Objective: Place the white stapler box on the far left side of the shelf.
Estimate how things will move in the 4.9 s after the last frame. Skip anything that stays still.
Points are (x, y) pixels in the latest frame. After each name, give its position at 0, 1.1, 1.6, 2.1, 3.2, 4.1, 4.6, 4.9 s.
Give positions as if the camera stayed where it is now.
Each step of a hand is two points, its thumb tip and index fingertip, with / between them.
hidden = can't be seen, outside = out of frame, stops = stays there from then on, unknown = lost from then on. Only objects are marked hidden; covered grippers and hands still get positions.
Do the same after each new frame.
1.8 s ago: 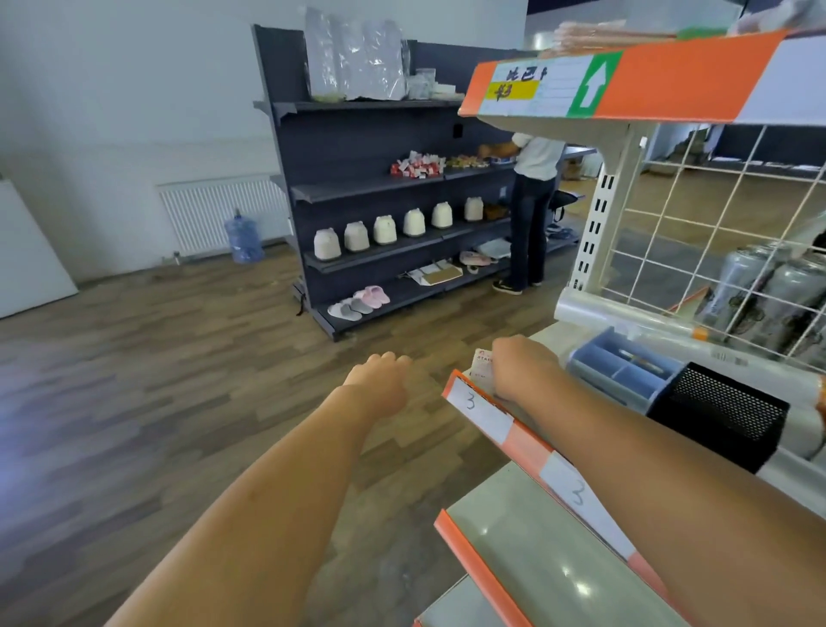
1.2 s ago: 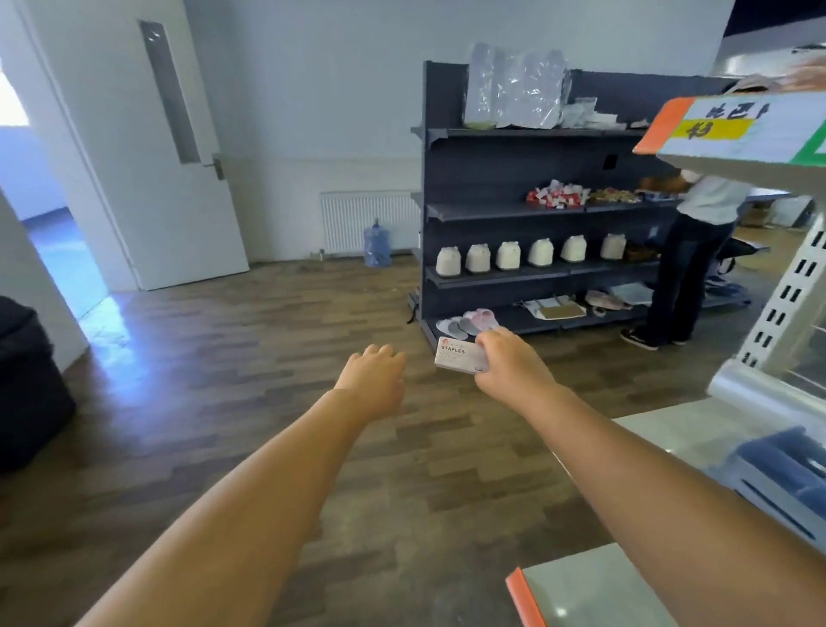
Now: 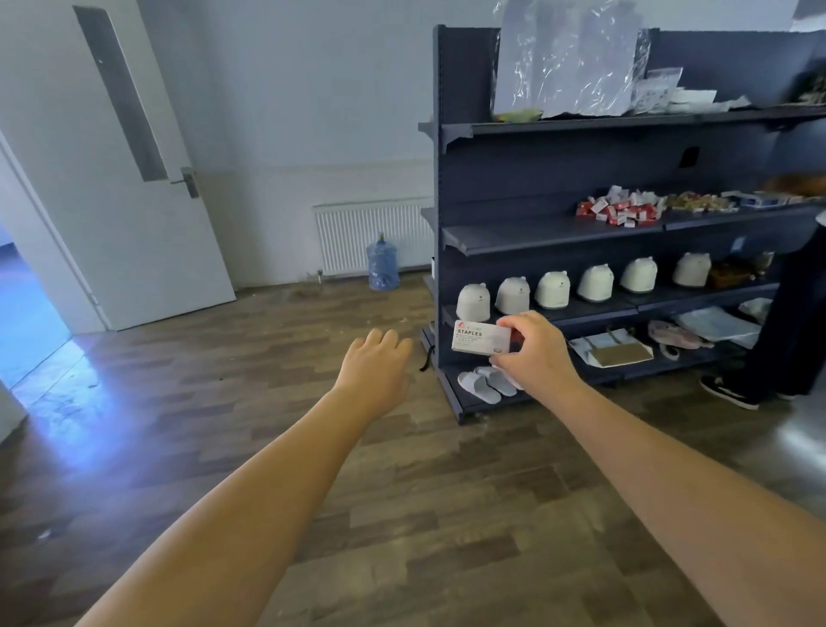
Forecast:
white staples box: (481, 339) (493, 227) (500, 220) (476, 220) (449, 233) (452, 221) stops
left hand: (403, 362)/(406, 339) (464, 236)/(465, 231) (479, 228)/(478, 224) (460, 224)/(459, 222) (451, 230)/(447, 231) (466, 221)/(461, 218) (505, 215)/(501, 212) (547, 208)/(540, 206)
right hand: (491, 354)/(496, 322) (498, 229)/(500, 216) (505, 220)/(506, 210) (484, 218)/(483, 212) (458, 226)/(456, 228) (473, 220)/(466, 217) (515, 212)/(510, 206) (552, 205)/(547, 200)

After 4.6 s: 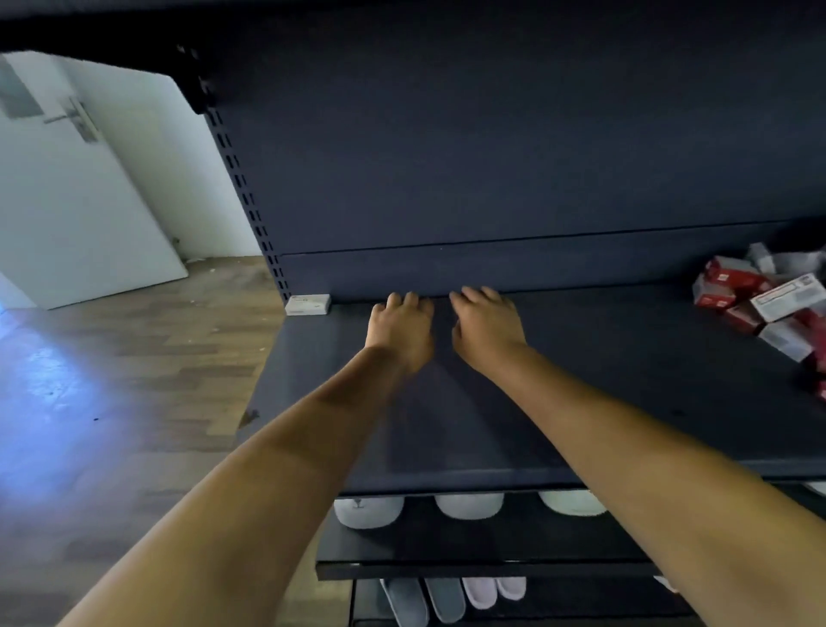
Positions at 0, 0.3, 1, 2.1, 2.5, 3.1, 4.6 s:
chunky red staples box: outside outside outside outside (813, 356) (693, 353) (481, 315)
left hand: (426, 325)/(423, 303) (572, 318)/(557, 296) (810, 392)/(793, 364) (794, 391)/(770, 360) (792, 403)/(755, 346) (694, 379)/(677, 336) (478, 346)/(475, 325)
right hand: (457, 319)/(453, 289) (596, 311)/(584, 282) outside/(807, 364) (825, 399)/(778, 350) (805, 373)/(810, 332) (707, 379)/(703, 339) (486, 329)/(480, 295)

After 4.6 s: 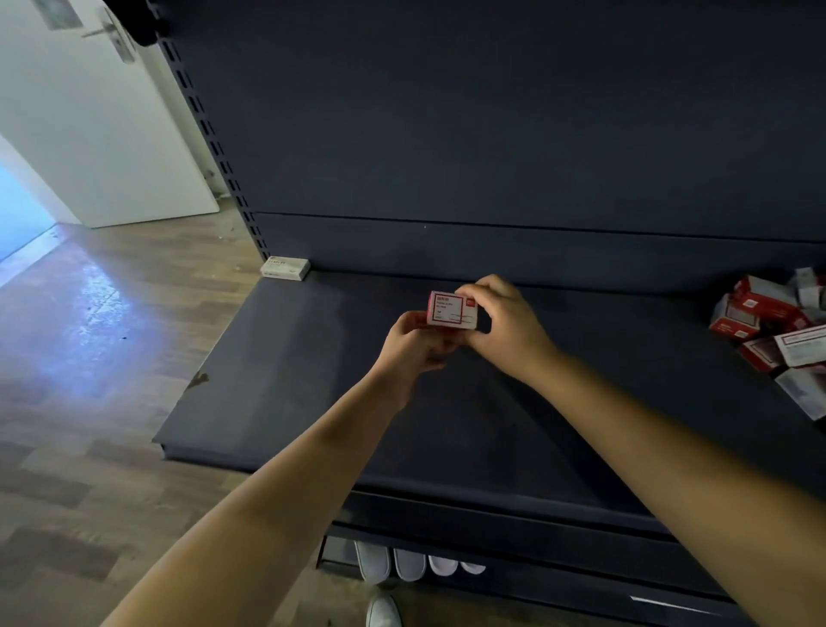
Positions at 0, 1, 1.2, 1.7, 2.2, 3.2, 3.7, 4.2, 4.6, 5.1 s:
chunky red staples box: (452, 310) (504, 289) (492, 286) stops
flat red and white staples box: outside outside outside outside outside outside outside outside (802, 418) (673, 378)
left hand: (442, 344)/(445, 320) (478, 331)/(479, 313) (472, 328)/(473, 309) (472, 329)/(474, 305) (581, 357)/(576, 331) outside (793, 399)/(800, 366) (770, 392)/(754, 381) (730, 414)/(738, 391) (635, 405)/(648, 360)
right hand: (454, 327)/(456, 287) (511, 298)/(508, 277) (501, 295)/(497, 278) (508, 304)/(505, 274) (616, 367)/(602, 332) outside outside outside (799, 408)/(803, 383) (665, 364)/(668, 342)

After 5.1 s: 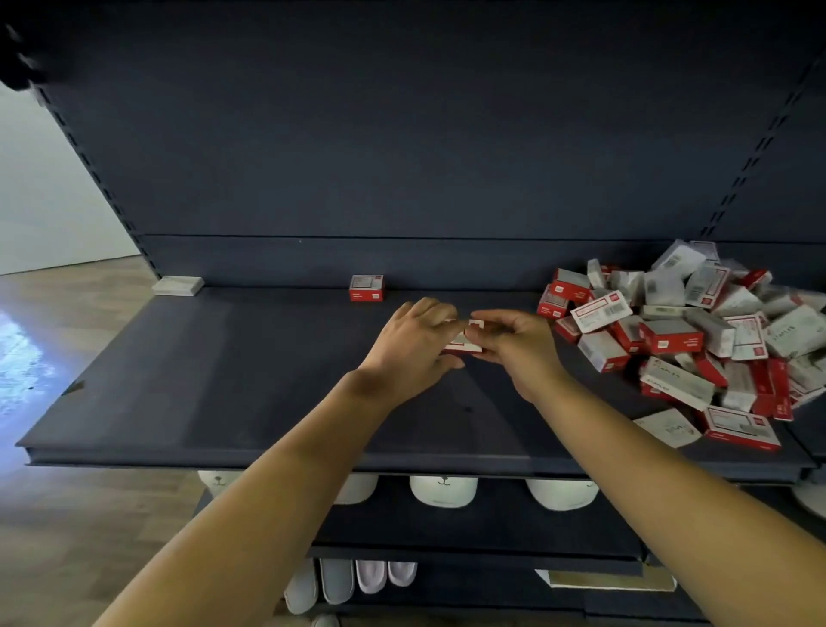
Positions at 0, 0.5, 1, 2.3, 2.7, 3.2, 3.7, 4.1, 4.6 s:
chunky red staples box: (366, 287) (366, 287) (366, 287) (364, 283) (377, 283) (388, 284) (400, 285) (407, 284) (416, 286)
flat red and white staples box: (465, 336) (312, 316) (277, 298) (271, 287) (280, 286) (284, 287) (296, 287) (302, 287) (304, 288)
left hand: (453, 365)/(459, 329) (308, 319)/(318, 299) (263, 304)/(270, 295) (271, 299)/(281, 282) (288, 299)/(292, 281) (294, 300)/(297, 280) (305, 299)/(307, 280) (310, 295)/(311, 281) (314, 293)/(309, 284)
right hand: (466, 329)/(468, 312) (358, 321)/(338, 276) (330, 318)/(319, 297) (336, 301)/(354, 274) (351, 301)/(367, 274) (364, 298)/(378, 275) (376, 298)/(389, 275) (386, 298)/(396, 277) (395, 302)/(405, 279)

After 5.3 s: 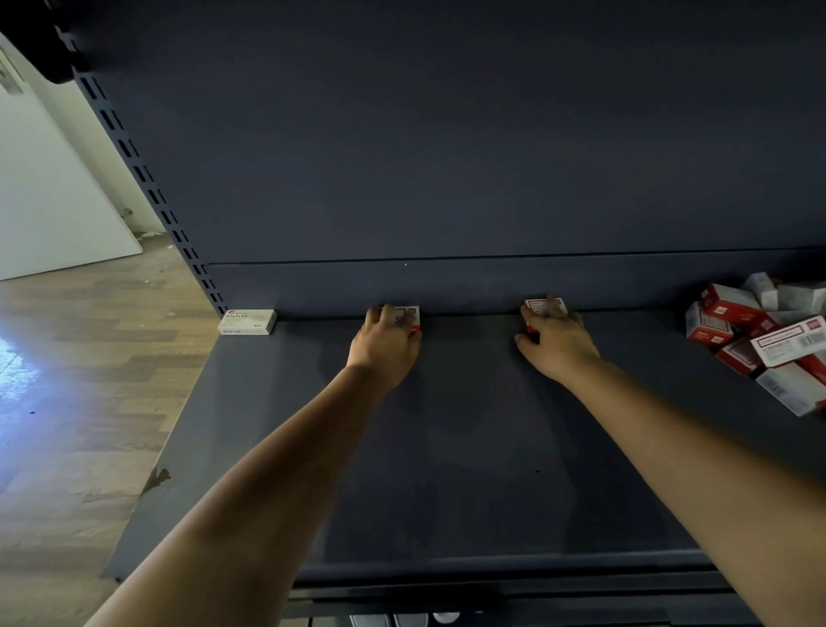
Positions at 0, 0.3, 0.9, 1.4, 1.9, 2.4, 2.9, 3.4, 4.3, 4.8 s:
chunky red staples box: (545, 310) (529, 310) stops
flat red and white staples box: (403, 318) (392, 318) (392, 316) (383, 319) stops
white staples box: hidden hidden hidden outside outside outside outside outside outside (824, 453)
left hand: (415, 325)/(408, 309) (406, 327)/(394, 308) (417, 332)/(404, 306) (464, 340)/(445, 307) (496, 348)/(476, 319) (719, 405)/(690, 358) outside outside outside outside/(800, 439)
right hand: (516, 330)/(524, 298) (499, 331)/(508, 297) (491, 338)/(507, 295) (514, 355)/(528, 305) (537, 357)/(544, 302) (763, 415)/(742, 369) outside outside outside outside

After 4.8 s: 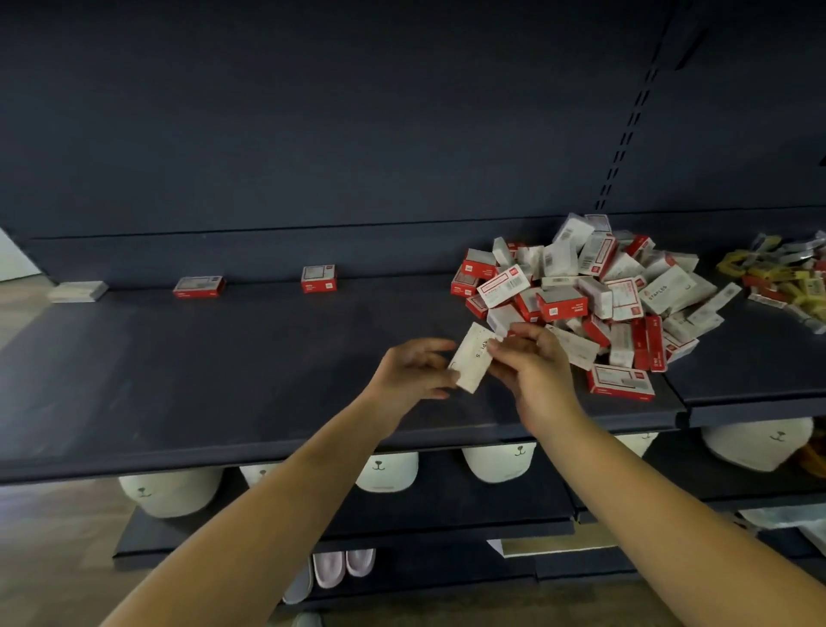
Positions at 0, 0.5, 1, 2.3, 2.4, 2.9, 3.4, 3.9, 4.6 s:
white staples box: (474, 357) (292, 331) (133, 323) (43, 299) (39, 300) (50, 307) (44, 301) (45, 300) hidden
left hand: (458, 377)/(456, 347) (276, 331)/(282, 315) (167, 300)/(169, 282) (86, 315)/(89, 298) (73, 312)/(86, 284) (69, 314)/(95, 299) (71, 309)/(90, 300) (72, 308)/(85, 307) (84, 309)/(100, 284)
right hand: (488, 342)/(504, 324) (314, 334)/(331, 313) (155, 347)/(156, 341) (76, 349)/(101, 327) (97, 333)/(114, 306) (78, 346)/(84, 322) (90, 347)/(94, 323) (99, 349)/(105, 327) (115, 342)/(120, 315)

